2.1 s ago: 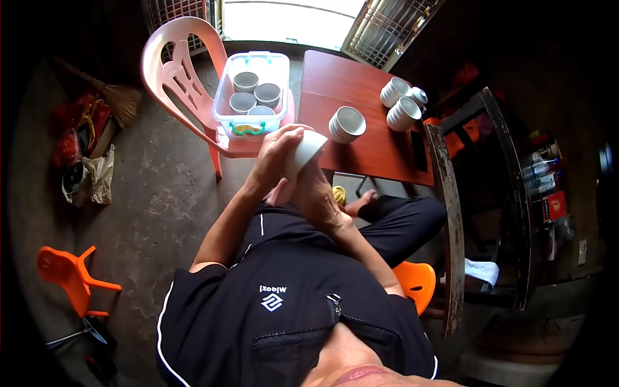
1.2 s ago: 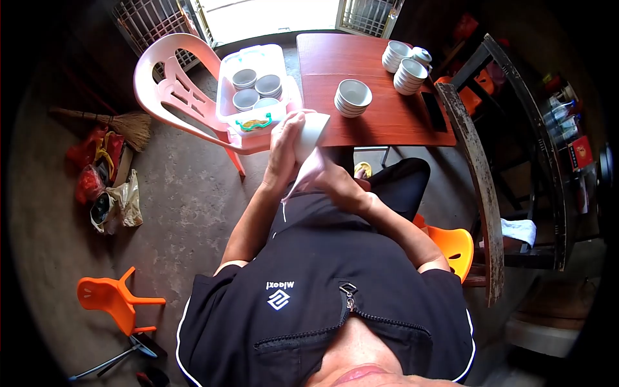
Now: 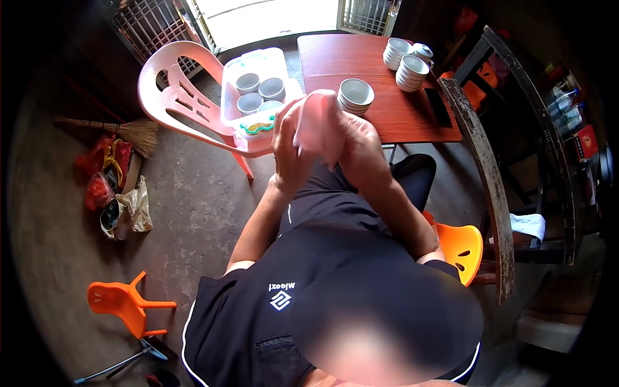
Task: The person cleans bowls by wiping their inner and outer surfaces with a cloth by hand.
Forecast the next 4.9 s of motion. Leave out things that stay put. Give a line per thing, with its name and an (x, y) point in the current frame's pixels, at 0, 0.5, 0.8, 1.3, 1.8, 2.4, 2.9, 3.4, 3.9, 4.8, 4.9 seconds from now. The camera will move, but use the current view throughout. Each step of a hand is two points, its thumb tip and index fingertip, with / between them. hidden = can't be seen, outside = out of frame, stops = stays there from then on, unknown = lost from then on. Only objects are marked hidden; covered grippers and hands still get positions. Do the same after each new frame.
small white ceramic bowl: (311, 134) (310, 135) (309, 135) (319, 134) (323, 136) (327, 131) (325, 129) (334, 126) (335, 125) (343, 124) (347, 127)
pink cloth: (319, 126) (339, 131) (313, 139) (310, 168) (316, 168) (315, 165) (324, 158) (340, 160) (347, 157) (378, 130) (369, 126)
left hand: (315, 135)/(302, 107) (329, 138)/(317, 104) (279, 108)/(314, 111) (310, 119)/(322, 115) (301, 115)/(330, 125) (305, 117)/(330, 123) (309, 122)/(330, 122) (337, 142)/(333, 110) (333, 140)/(336, 112) (338, 137)/(346, 125) (351, 159)/(354, 149)
right hand: (341, 107)/(320, 120) (350, 116)/(329, 121) (312, 167)/(304, 157) (316, 170)/(314, 160) (326, 167)/(324, 153) (324, 162)/(324, 148) (339, 149)/(331, 143) (357, 134)/(344, 137) (357, 131)/(350, 140) (381, 143)/(382, 120) (340, 163)/(345, 138)

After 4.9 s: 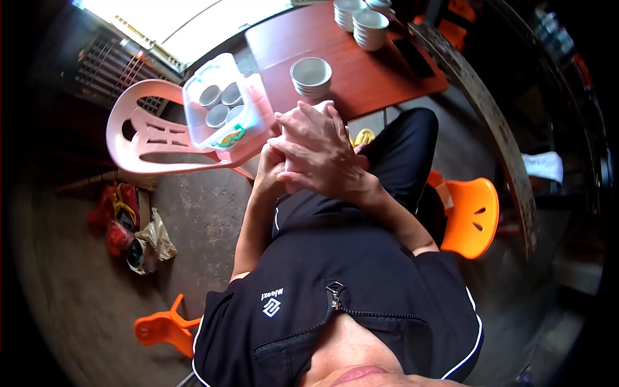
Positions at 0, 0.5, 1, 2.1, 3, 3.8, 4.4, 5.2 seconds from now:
small white ceramic bowl: (287, 128) (314, 133) (337, 137) hidden (326, 134) (340, 127) (313, 126) (300, 130)
pink cloth: (308, 121) (335, 152) (352, 138) (313, 111) (334, 127) (367, 142) (301, 171) (309, 158)
left hand: (302, 161)/(304, 147) (330, 163)/(333, 152) (340, 156)/(344, 146) (325, 125)/(331, 118) (319, 150)/(329, 147) (328, 119)/(331, 120) (295, 107)/(313, 111) (284, 111)/(304, 108)
right hand: (287, 172)/(283, 145) (323, 127)/(316, 119) (340, 104)/(329, 111) (316, 111)/(317, 91) (328, 107)/(326, 102) (371, 107)/(354, 118) (307, 159)/(308, 143) (326, 148)/(296, 149)

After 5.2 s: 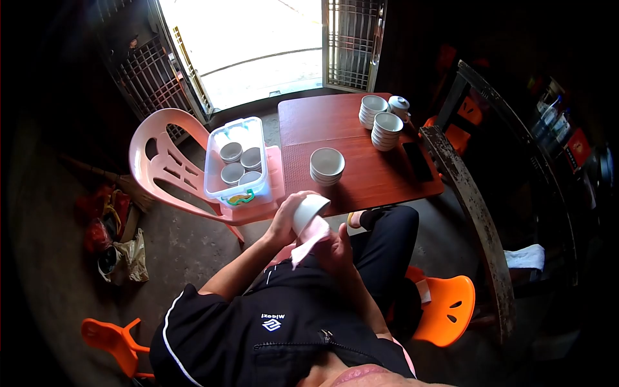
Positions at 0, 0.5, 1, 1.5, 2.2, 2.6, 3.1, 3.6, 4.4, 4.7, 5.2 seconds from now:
small white ceramic bowl: (309, 213) (320, 209) (321, 207) (327, 209) (324, 211) (310, 209) (329, 209) (341, 213) (351, 212) (347, 212) (347, 216)
pink cloth: (311, 238) (311, 244) (313, 237) (305, 239) (329, 225) (324, 211) (354, 223) (323, 234) (347, 235) (338, 235) (342, 239)
left hand: (300, 193)/(317, 194) (311, 196)/(322, 191) (311, 196)/(323, 190) (319, 193)/(328, 189) (315, 197)/(324, 194) (302, 185)/(324, 195) (324, 206)/(325, 186) (333, 202)/(339, 200) (344, 234)/(350, 202) (339, 216)/(345, 207) (338, 221)/(344, 214)
right hand: (328, 233)/(302, 228) (329, 222)/(318, 217) (323, 228)/(312, 224) (309, 238)/(307, 232) (307, 240)/(306, 227) (321, 226)/(316, 207) (349, 224)/(353, 208) (332, 232)/(335, 218) (357, 225)/(361, 215) (355, 227)/(355, 217) (361, 222)/(352, 224)

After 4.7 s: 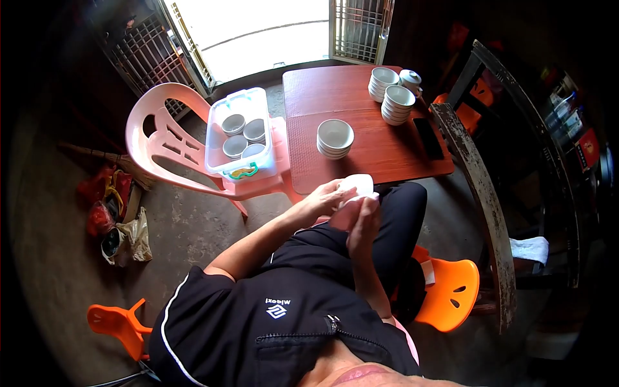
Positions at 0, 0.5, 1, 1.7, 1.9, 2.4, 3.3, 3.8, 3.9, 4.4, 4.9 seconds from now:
small white ceramic bowl: (357, 189) (357, 193) (355, 196) (350, 195) (348, 188) (355, 194) (366, 202) (354, 197) (349, 190) (338, 182) (352, 221)
pink cloth: (347, 213) (351, 218) (356, 225) (381, 192) (375, 192) (357, 193) (374, 219) (367, 211) (362, 205) (348, 207) (368, 219)
left hand: (348, 193)/(354, 183) (347, 199)/(354, 190) (348, 205)/(355, 185) (338, 197)/(351, 189) (340, 201)/(349, 190) (342, 217)/(343, 212) (355, 230)/(364, 222) (347, 229)/(355, 219) (356, 219)/(362, 209) (337, 202)/(344, 192) (339, 240)/(351, 230)
right hand: (365, 205)/(365, 194) (373, 201)/(362, 201) (370, 202)/(363, 209) (397, 191)/(378, 185) (386, 203)/(381, 182) (341, 208)/(342, 197) (362, 188)/(353, 189) (373, 192)/(345, 187) (376, 191)/(345, 186) (365, 188)/(362, 176) (367, 191)/(363, 203)

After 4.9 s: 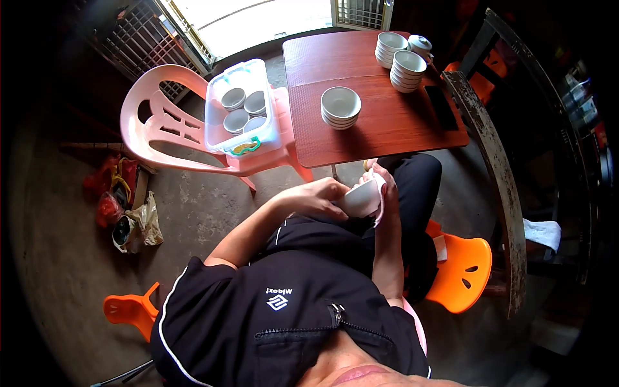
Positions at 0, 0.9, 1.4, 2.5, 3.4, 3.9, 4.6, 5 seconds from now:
small white ceramic bowl: (361, 198) (358, 190) (362, 181) (357, 191) stops
pink cloth: (378, 194) (378, 192) (381, 194) (376, 189) (374, 188) (373, 187) (349, 195) (370, 188)
left hand: (346, 220)/(359, 207) (354, 190)/(355, 191) (354, 182)/(358, 180) (358, 198)/(356, 189) (353, 194)/(354, 187) (353, 194)/(354, 185) (349, 201)/(356, 193) (352, 192)/(356, 188)
right hand: (376, 164)/(373, 177) (384, 162)/(368, 162) (382, 170)/(365, 166) (373, 164)/(367, 185) (372, 164)/(361, 183) (375, 166)/(358, 182) (347, 172)/(351, 179) (374, 164)/(358, 172)

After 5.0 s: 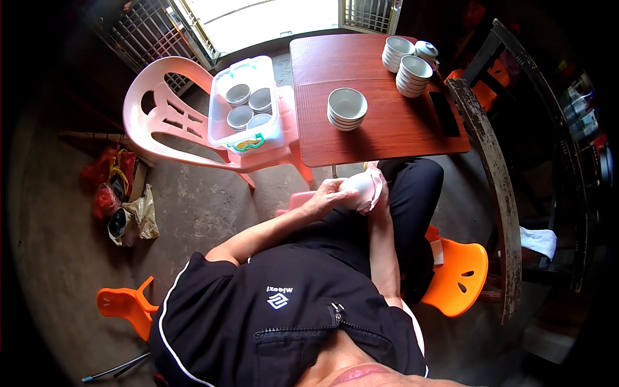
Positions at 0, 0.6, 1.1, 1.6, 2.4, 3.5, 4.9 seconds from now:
small white ceramic bowl: (357, 192) (366, 185) (367, 189) (368, 186) (371, 184) (239, 113) (240, 113)
pink cloth: (372, 190) (385, 191) (385, 191) (384, 194) (379, 192) (361, 174) (373, 174)
left hand: (356, 192)/(360, 189) (359, 187)/(357, 188) (358, 194)/(361, 195) (353, 196)/(363, 192) (355, 209)/(362, 204) (242, 122)/(243, 119) (242, 119)/(241, 115)
right hand: (378, 166)/(362, 174) (379, 169)/(365, 175) (376, 168)/(361, 176) (371, 174)/(362, 184) (354, 188)/(347, 178) (381, 166)/(365, 162) (397, 174)/(378, 159)

